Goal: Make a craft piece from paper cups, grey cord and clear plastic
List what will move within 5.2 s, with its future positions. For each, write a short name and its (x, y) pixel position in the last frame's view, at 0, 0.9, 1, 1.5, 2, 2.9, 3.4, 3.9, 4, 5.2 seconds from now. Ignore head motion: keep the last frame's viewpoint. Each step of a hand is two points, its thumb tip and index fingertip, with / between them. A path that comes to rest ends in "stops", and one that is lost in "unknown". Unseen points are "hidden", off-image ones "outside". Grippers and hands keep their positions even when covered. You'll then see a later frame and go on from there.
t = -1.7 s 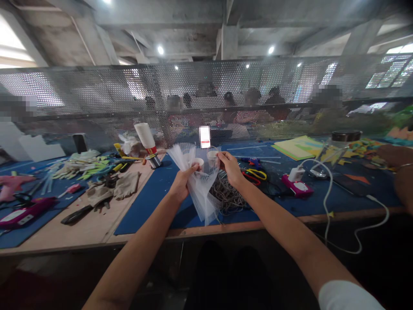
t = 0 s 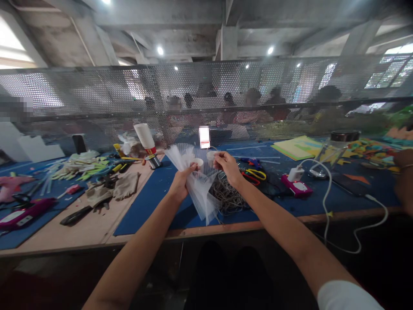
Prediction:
pleated clear plastic sheet: (196, 183) (195, 182) (195, 182) (194, 181) (193, 181) (198, 180) (195, 179) (195, 179) (196, 178) (213, 171)
right hand: (215, 155)/(215, 156) (204, 166)/(209, 168) (206, 164)/(210, 167) (208, 165)/(209, 170) (214, 158)/(213, 163) (226, 148)/(225, 154) (214, 152)/(212, 159) (199, 164)/(200, 157) (202, 166)/(202, 159) (232, 140)/(233, 147)

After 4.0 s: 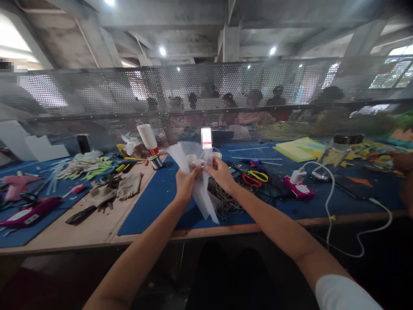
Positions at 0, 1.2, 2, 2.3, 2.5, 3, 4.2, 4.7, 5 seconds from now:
pleated clear plastic sheet: (199, 179) (215, 172) (217, 179) (221, 187) (223, 193) (200, 209) (213, 198) (216, 202) (215, 203)
white tape roll: (200, 166) (200, 166) (200, 166) (198, 167) (199, 167) (194, 158) hidden (210, 154) (212, 155)
right hand: (204, 167)/(205, 160) (235, 141)/(235, 149) (235, 149)/(233, 156) (232, 156)/(235, 168) (221, 165)/(221, 178) (208, 205)/(211, 219) (213, 160)/(211, 162) (218, 156)/(215, 156) (217, 156)/(217, 159)

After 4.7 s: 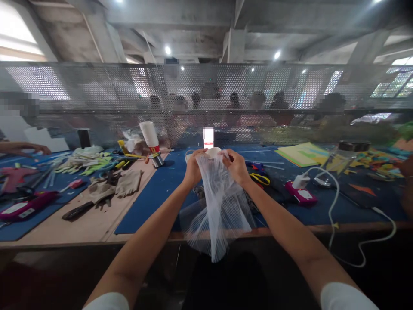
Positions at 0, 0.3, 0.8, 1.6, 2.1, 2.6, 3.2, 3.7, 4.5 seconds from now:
pleated clear plastic sheet: (217, 204) (216, 205) (218, 208) (216, 216) (217, 216) (218, 217) (221, 221) stops
white tape roll: (213, 155) (215, 156) (219, 157) (213, 162) (212, 165) (210, 164) (210, 164) (210, 163) hidden
left hand: (213, 162)/(211, 159) (213, 162)/(214, 161) (208, 154)/(210, 149) (214, 169)/(217, 155) (212, 169)/(220, 161) (211, 170)/(219, 164) (220, 168)/(212, 162) (218, 168)/(212, 160) (217, 165)/(216, 163)
right hand: (221, 157)/(218, 157) (220, 157)/(220, 161) (221, 157)/(225, 163) (217, 159)/(220, 164) (221, 157)/(218, 157) (223, 159)/(222, 158) (222, 160)/(222, 161) (225, 157)/(223, 159) (220, 162)/(221, 165)

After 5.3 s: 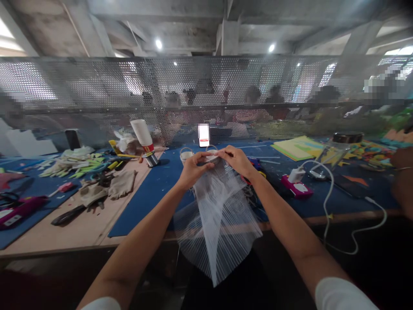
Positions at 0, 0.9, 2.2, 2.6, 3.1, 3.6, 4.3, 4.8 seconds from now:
pleated clear plastic sheet: (217, 220) (216, 219) (214, 219) (216, 221) (218, 220) (213, 216) (211, 210) (210, 207)
left hand: (215, 165)/(213, 156) (214, 165)/(212, 159) (213, 165)/(211, 158) (215, 166)/(213, 161) (213, 169)/(212, 160) (209, 163)/(209, 157) (206, 159)/(206, 155) (205, 162)/(202, 164)
right hand: (218, 153)/(215, 156) (220, 152)/(217, 153) (221, 153)/(216, 153) (217, 159)/(218, 161) (225, 156)/(227, 160) (228, 155)/(230, 160) (222, 152)/(223, 155) (219, 156)/(219, 158)

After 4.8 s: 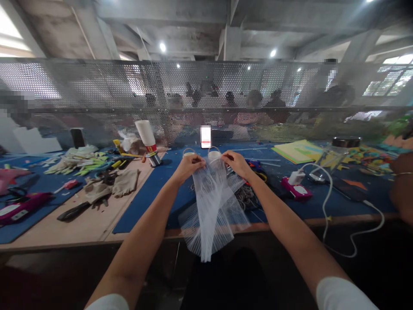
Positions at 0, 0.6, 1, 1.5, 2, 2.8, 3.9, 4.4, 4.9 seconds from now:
pleated clear plastic sheet: (212, 207) (212, 208) (214, 215) (213, 216) (213, 212) (212, 210) (212, 208) (232, 203) (227, 190)
left hand: (208, 163)/(205, 164) (209, 162)/(206, 164) (213, 170)/(211, 170) (212, 172)/(210, 171) (211, 165)/(209, 164) (207, 159)/(210, 158) (209, 158)/(209, 159) (210, 171)/(210, 166) (201, 158)/(198, 161)
right hand: (221, 157)/(221, 159) (221, 156)/(223, 155) (220, 164)/(221, 165) (220, 166)/(221, 166) (224, 157)/(225, 158) (227, 153)/(224, 155) (220, 156)/(218, 153) (241, 139)/(242, 144) (255, 134)/(254, 137)

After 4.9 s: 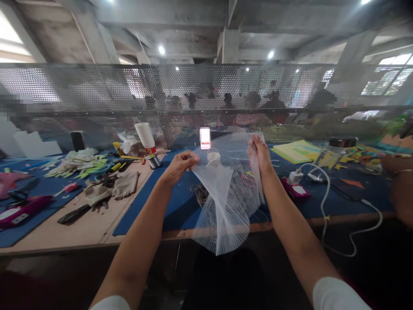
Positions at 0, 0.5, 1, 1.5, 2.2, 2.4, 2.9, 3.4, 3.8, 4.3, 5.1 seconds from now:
pleated clear plastic sheet: (226, 191) (224, 185) (213, 189) (211, 195) (214, 207) (215, 207) (213, 207) (213, 209) stops
white tape roll: hidden hidden hidden hidden hidden hidden (201, 151) (205, 162) (207, 163) (207, 156) (207, 167)
left hand: (200, 159)/(197, 163) (197, 155)/(195, 157) (202, 155)/(197, 144) (211, 167)/(207, 160) (204, 163)/(205, 159) (212, 169)/(212, 167) (199, 156)/(200, 154) (208, 161)/(211, 163) (211, 161)/(211, 166) (203, 160)/(205, 162) (205, 163)/(208, 165)
right hand: (253, 135)/(252, 138) (260, 133)/(255, 134) (223, 153)/(221, 155) (221, 152)/(219, 154) (216, 162)/(219, 167) (217, 162)/(218, 164) (215, 167)/(210, 168) (210, 164)/(209, 164) (213, 164)/(213, 164) stops

